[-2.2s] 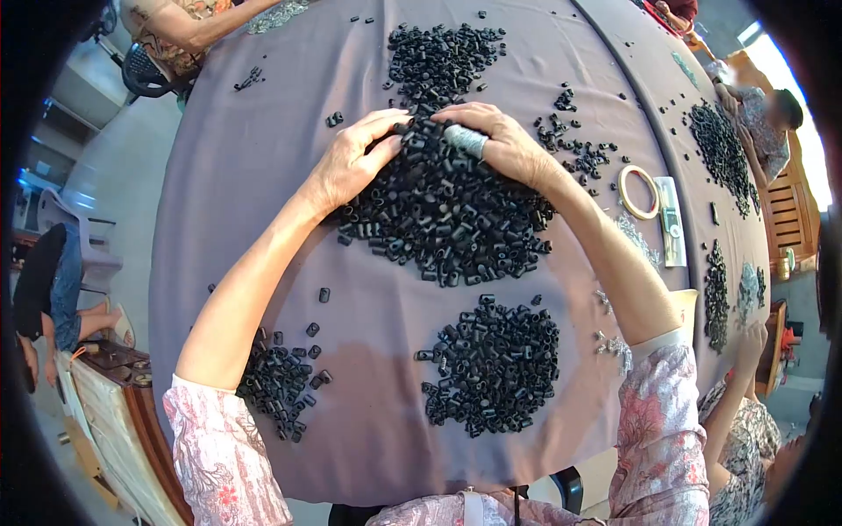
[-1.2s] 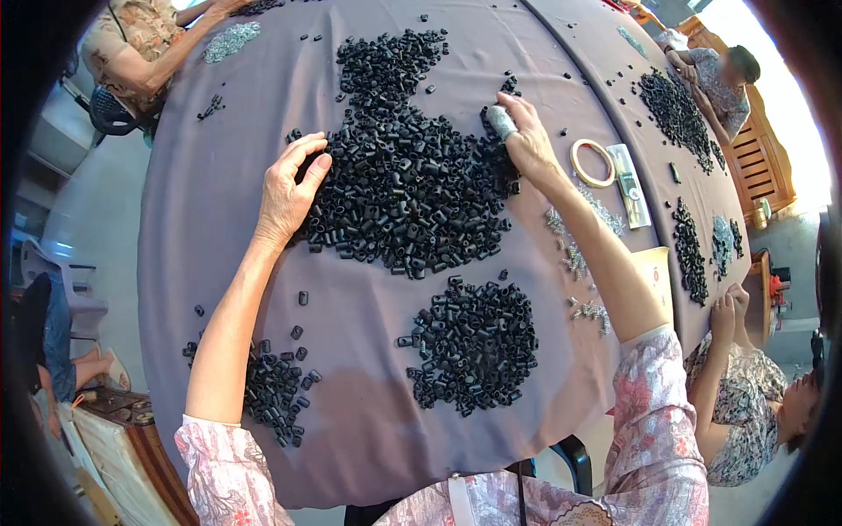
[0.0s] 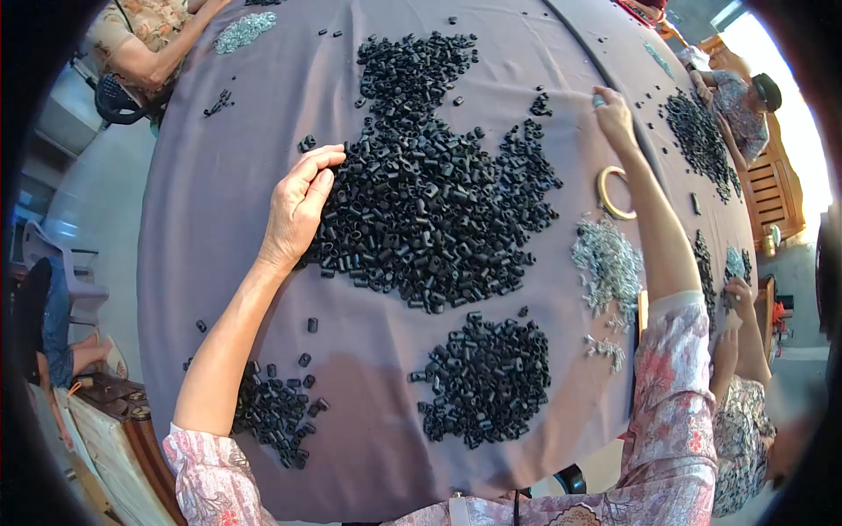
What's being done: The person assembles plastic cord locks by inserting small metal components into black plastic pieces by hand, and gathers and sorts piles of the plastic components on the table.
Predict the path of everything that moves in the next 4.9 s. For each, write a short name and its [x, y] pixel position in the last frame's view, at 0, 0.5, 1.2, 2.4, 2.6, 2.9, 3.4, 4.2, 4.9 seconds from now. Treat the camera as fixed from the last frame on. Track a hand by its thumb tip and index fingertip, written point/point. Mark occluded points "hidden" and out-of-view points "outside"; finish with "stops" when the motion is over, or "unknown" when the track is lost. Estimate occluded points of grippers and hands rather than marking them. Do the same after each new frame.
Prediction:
large pile of black plastic pieces: [428, 204] [422, 205] [421, 203] [411, 194] [393, 185] [413, 188] [387, 194] [398, 200] [422, 195]
left hand: [329, 171]/[341, 159] [329, 173]/[345, 160] [330, 173]/[341, 165] [323, 172]/[330, 161] [322, 170]/[329, 162] [322, 168]/[329, 160] [312, 159]/[309, 141] [310, 154]/[305, 142] unknown
right hand: [598, 96]/[594, 86] [545, 72]/[544, 67] [416, 23]/[417, 28] [327, 43]/[324, 44] [326, 61]/[329, 60] [381, 9]/[386, 12] [333, 103]/[324, 102] [334, 98]/[324, 103] [453, 97]/[439, 96]

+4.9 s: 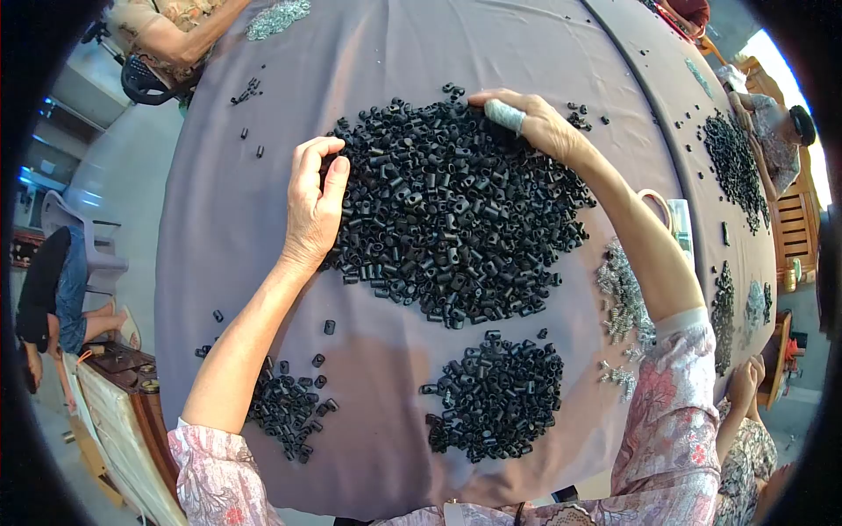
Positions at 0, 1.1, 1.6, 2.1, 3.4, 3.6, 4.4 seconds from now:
large pile of black plastic pieces: [450, 204] [443, 200] [449, 204] [449, 212] [431, 189] [439, 192] [439, 192]
right hand: [488, 105]/[473, 102] [506, 144]/[492, 125] [443, 89]/[435, 68] [434, 177]/[427, 140] [418, 250]/[439, 185] [419, 410]/[410, 382] [488, 498]/[472, 497]

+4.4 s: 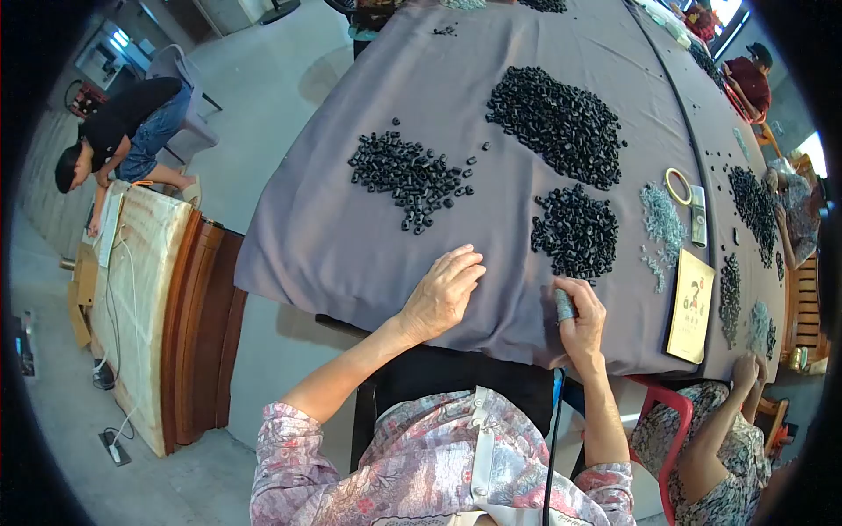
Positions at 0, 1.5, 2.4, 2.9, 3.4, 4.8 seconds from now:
black cord lock housing: hidden hidden hidden hidden [508, 177] [505, 269]
left hand: [470, 285]/[480, 270] [520, 278]/[519, 249] [521, 276]/[526, 247] [522, 276]/[533, 255] [517, 199]/[520, 188] [503, 273]/[508, 265]
right hand: [566, 302]/[560, 282] [567, 305]/[559, 286] [570, 311]/[562, 285] [558, 267]/[552, 246] [565, 306]/[558, 278] [558, 255]/[548, 240]

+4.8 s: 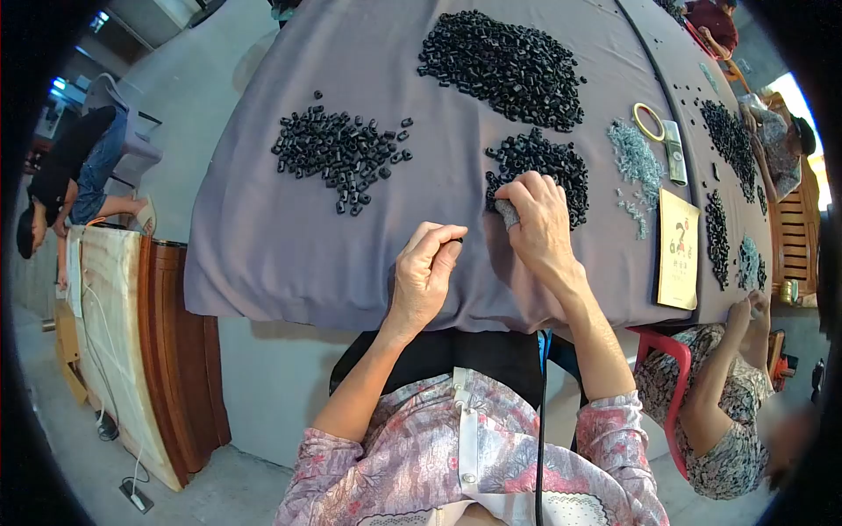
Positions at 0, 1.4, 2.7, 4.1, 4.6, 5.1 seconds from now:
black cord lock housing: [458, 239] [454, 240] [447, 240] [436, 239] [447, 244] [460, 252]
black cord lock plunger: hidden [486, 207] [456, 238] [439, 240] [451, 243] [465, 252]
left hand: [456, 245]/[461, 234] [454, 245]/[456, 230] [444, 242]/[450, 236] [430, 243]/[438, 233] [440, 249]/[446, 238] [462, 257]/[458, 252]
right hand: [520, 213]/[505, 197] [516, 216]/[492, 202] [465, 245]/[461, 239] [439, 266]/[453, 254] [458, 253]/[457, 240] [478, 265]/[471, 244]

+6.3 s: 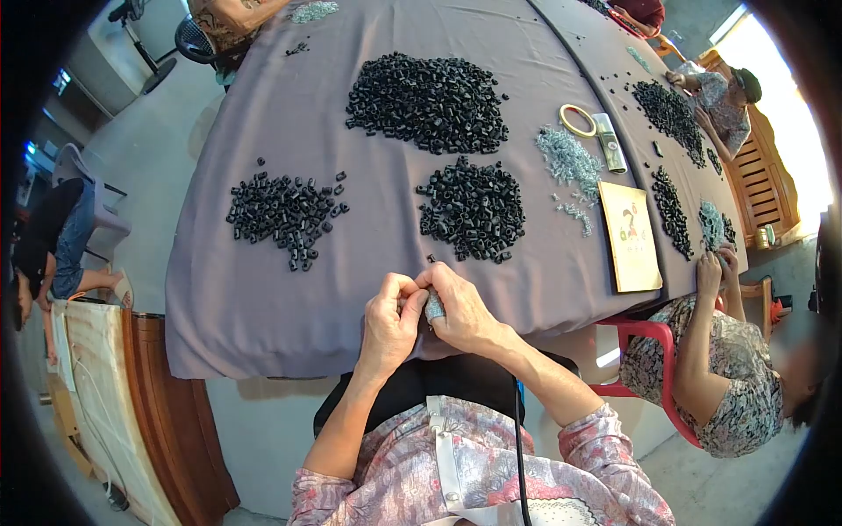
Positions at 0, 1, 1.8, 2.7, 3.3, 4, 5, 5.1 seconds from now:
left hand: [422, 290]/[413, 291] [423, 287]/[418, 292] [431, 301]/[427, 306] [443, 302]/[433, 309] [443, 305]/[433, 310] [440, 304]/[431, 308] [414, 294]/[416, 293] [414, 293]/[416, 292]
right hand: [430, 304]/[422, 285] [426, 304]/[425, 286] [433, 309]/[433, 293] [577, 131]/[575, 133] [536, 176]/[532, 165] [505, 283]/[494, 266] [451, 274]/[437, 258] [456, 274]/[443, 259]

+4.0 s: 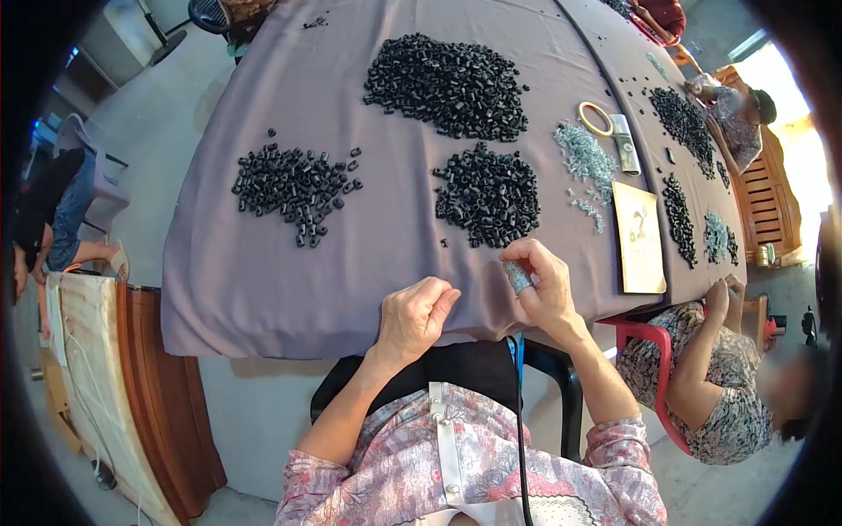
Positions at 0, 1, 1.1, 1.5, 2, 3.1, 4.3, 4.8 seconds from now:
black cord lock plunger: hidden hidden hidden [463, 213] [418, 261] [421, 268] [418, 270] [428, 271]
small metal spring: hidden hidden hidden hidden hidden hidden [533, 204] [432, 262]
left hand: [454, 290]/[444, 294] [427, 278]/[429, 277] [427, 277]/[428, 276] [420, 277]/[420, 275] [417, 266]/[422, 259] [424, 275]/[422, 262] [421, 273]/[420, 268] [424, 276]/[429, 268]
right hand: [519, 273]/[511, 256] [464, 260]/[451, 243] [469, 261]/[458, 244] [481, 230]/[468, 215] [460, 241]/[452, 227] [583, 190]/[580, 184] [538, 216]/[534, 201] [439, 271]/[434, 250]

